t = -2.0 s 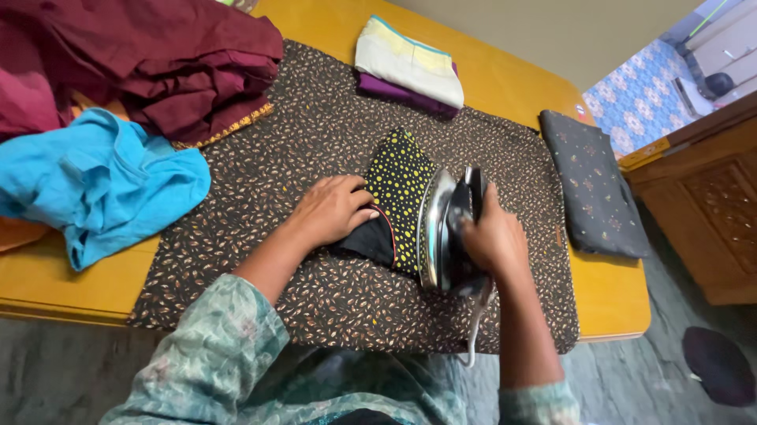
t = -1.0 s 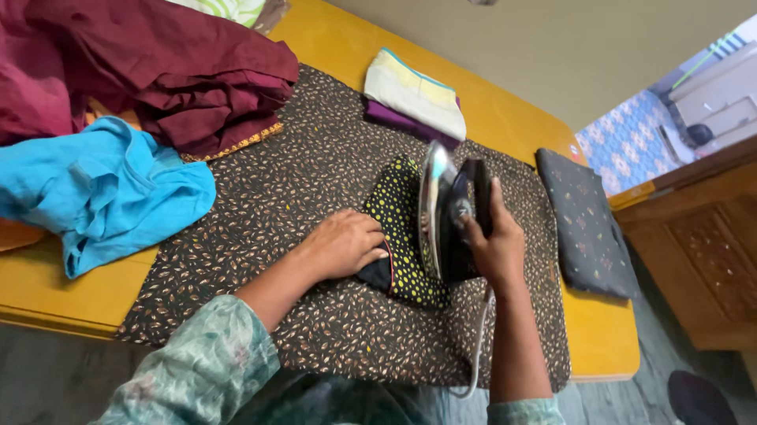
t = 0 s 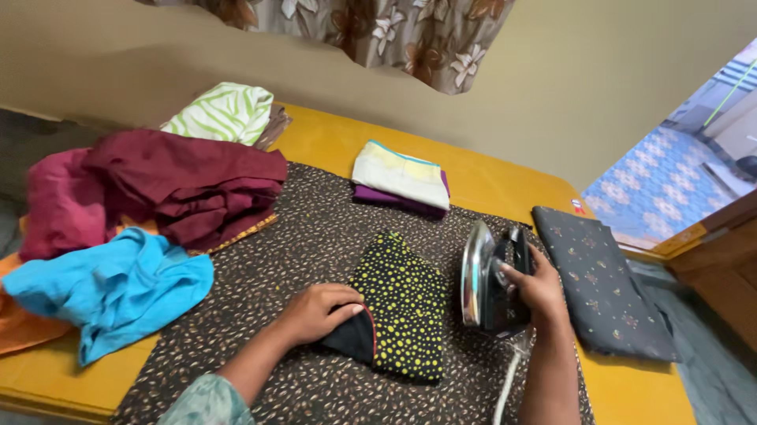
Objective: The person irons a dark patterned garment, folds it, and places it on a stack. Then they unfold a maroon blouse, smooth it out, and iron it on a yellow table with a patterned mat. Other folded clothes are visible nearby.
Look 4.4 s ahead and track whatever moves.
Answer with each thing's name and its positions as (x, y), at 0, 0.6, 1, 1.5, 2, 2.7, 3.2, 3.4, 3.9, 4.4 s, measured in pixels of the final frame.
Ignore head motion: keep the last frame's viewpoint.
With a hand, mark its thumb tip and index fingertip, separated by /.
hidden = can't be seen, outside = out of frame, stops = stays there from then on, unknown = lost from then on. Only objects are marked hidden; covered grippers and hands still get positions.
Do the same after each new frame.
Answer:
black and silver clothes iron: (494, 279) (487, 271) (487, 271) (487, 271) (488, 260) (586, 326) (578, 351) (583, 349) (556, 328) (585, 354)
black garment with yellow dots: (392, 307) (407, 277) (407, 277) (407, 277) (407, 277) (407, 277) (407, 277) (407, 277) (398, 276) (406, 283)
left hand: (356, 309)/(359, 302) (359, 230)/(349, 205) (361, 228)/(349, 204) (361, 222)/(349, 199) (362, 219)/(351, 197) (360, 223)/(349, 201) (359, 217)/(348, 201) (357, 209)/(347, 203) (389, 250)/(366, 240) (393, 252)/(378, 247)
right hand: (502, 269)/(521, 244) (556, 259)/(563, 257) (514, 262)/(527, 251) (512, 257)/(522, 245) (499, 238)/(508, 240) (559, 346)/(590, 347) (550, 368)/(567, 357) (558, 366)/(586, 352) (528, 338)/(597, 339) (598, 368)/(647, 366)

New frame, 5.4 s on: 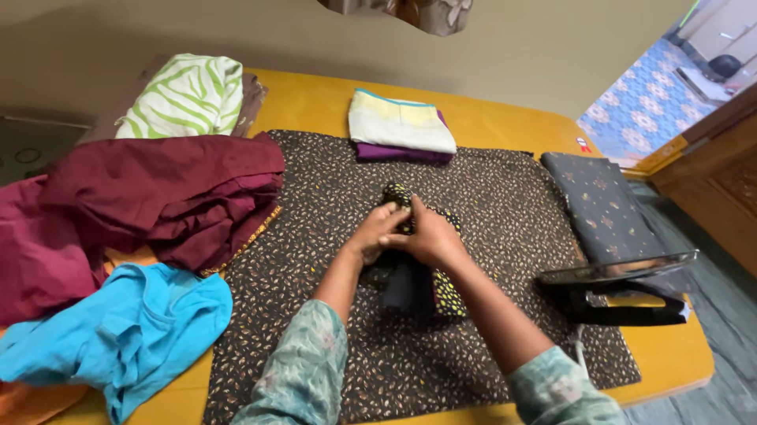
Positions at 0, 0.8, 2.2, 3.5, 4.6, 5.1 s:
black garment with yellow dots: (416, 260) (400, 103) (402, 115) (391, 115) stops
maroon blouse with gold cuffs: (172, 197) (172, 197) (172, 197) (172, 197) (172, 197) (328, 125)
left hand: (408, 207)/(415, 212) (396, 187)/(402, 197) (369, 140)/(362, 133) (369, 147)/(355, 119) (339, 167)/(313, 125) (285, 69)/(276, 53)
right hand: (386, 243)/(417, 198) (408, 129)/(395, 109) (404, 138)/(401, 118) (391, 144)/(399, 120) (449, 291)/(462, 264) (450, 293)/(464, 267)

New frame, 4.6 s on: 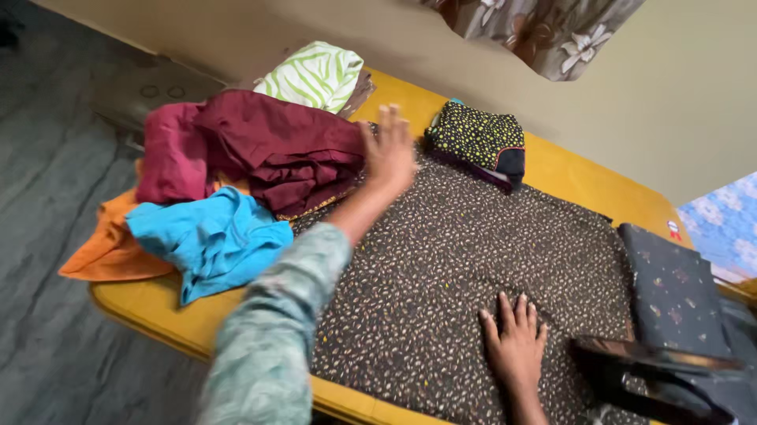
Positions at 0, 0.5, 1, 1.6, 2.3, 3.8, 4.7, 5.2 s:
maroon blouse with gold cuffs: (284, 148) (420, 116) (467, 309) (471, 325) (498, 334) (445, 310) (435, 307) (473, 353)
left hand: (413, 166)/(402, 122) (402, 56)/(399, 41) (479, 220)/(461, 190) outside (506, 326)/(532, 258) (237, 338)/(249, 331) (373, 164)/(373, 153) (383, 129)/(410, 130)
right hand: (485, 314)/(506, 293) (485, 316)/(507, 296) (512, 312)/(527, 293) (520, 325)/(523, 317) (517, 324)/(520, 310) outside/(510, 398) outside/(649, 411) outside

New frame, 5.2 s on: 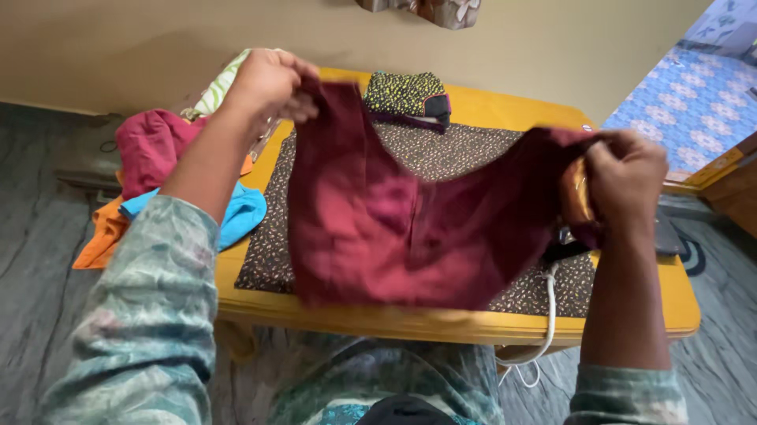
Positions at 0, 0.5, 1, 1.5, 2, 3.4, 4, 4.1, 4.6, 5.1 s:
maroon blouse with gold cuffs: (414, 230) (409, 142) (403, 168) (402, 175) (401, 177) (399, 181) (393, 192) (395, 194) (395, 195) (397, 178)
left hand: (302, 70)/(322, 69) (350, 205)/(340, 207) (343, 213)/(344, 202) (325, 208)/(327, 208) (337, 204)/(330, 203) (294, 210)/(302, 206) (335, 156)/(312, 149) (333, 160)/(311, 158) (316, 155)/(312, 156) (322, 134)/(322, 127)
right hand: (604, 140)/(596, 129) (512, 231)/(509, 231) (439, 219)/(450, 194) (435, 232)/(449, 211) (434, 234)/(447, 214) (438, 234)/(451, 218) (450, 222)/(465, 215) (451, 223)/(466, 216) (459, 176)/(468, 168) (480, 141)/(491, 129)

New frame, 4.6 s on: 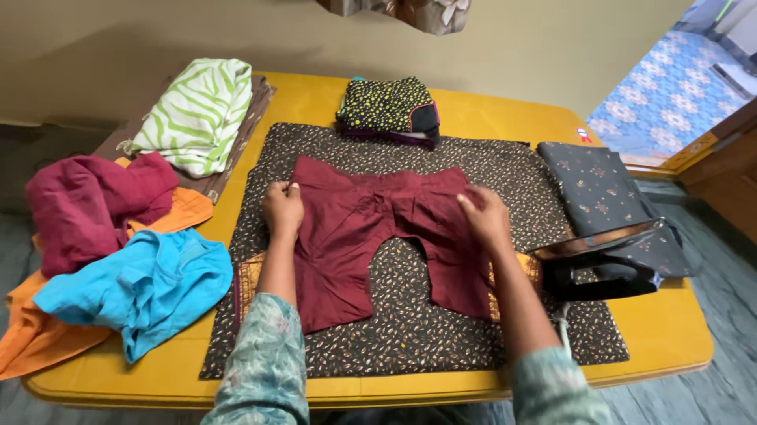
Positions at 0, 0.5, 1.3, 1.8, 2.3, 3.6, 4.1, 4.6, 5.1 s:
maroon blouse with gold cuffs: (388, 222) (390, 205) (395, 206) (382, 230) (384, 243) (392, 240) (379, 240) (385, 242) (390, 224)
left hand: (294, 182)/(290, 183) (298, 165)/(298, 156) (277, 226)/(291, 219) (309, 283)/(306, 271) (291, 295)/(303, 283) (368, 248)/(353, 216) (365, 248)/(348, 215) (362, 240)/(346, 209) (448, 242)/(446, 222)
right hand: (460, 199)/(469, 188) (482, 159)/(494, 144) (513, 242)/(495, 233) (470, 277)/(474, 263) (501, 286)/(489, 274) (450, 238)/(444, 229) (449, 189)/(459, 177) (468, 176)/(474, 167) (499, 183)/(519, 172)

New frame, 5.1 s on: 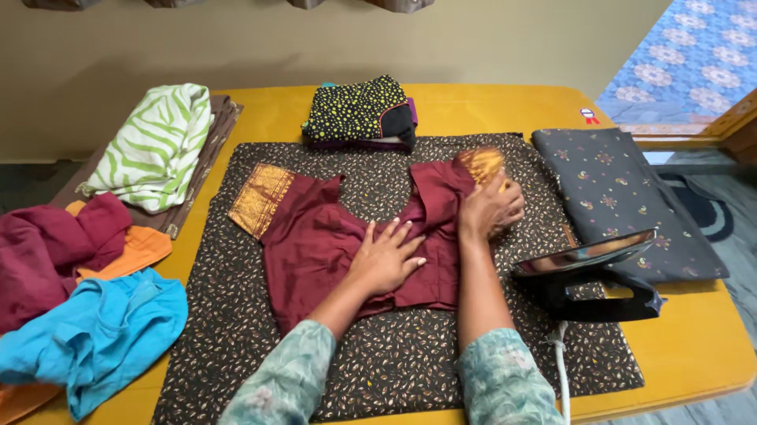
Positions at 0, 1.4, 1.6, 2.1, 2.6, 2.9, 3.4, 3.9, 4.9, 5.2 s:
maroon blouse with gold cuffs: (364, 242) (373, 252) (371, 253) (341, 247) (366, 243) (369, 243) (359, 262) (371, 284) (380, 261) (359, 265)
left hand: (424, 261)/(422, 236) (259, 212)/(229, 193) (244, 200)/(219, 182) (213, 186)/(204, 177) (335, 230)/(314, 196) (336, 226)/(313, 192) (288, 333)/(282, 309) (267, 358)/(275, 339) (259, 221)/(231, 220) (232, 208)/(216, 212)
right hand: (481, 185)/(501, 172) (395, 200)/(402, 186) (342, 227)/(337, 212) (345, 216)/(340, 203) (403, 201)/(429, 181) (404, 210)/(424, 181) (467, 318)/(463, 293) (502, 318)/(499, 309) (330, 307)/(331, 270) (276, 324)/(272, 271)

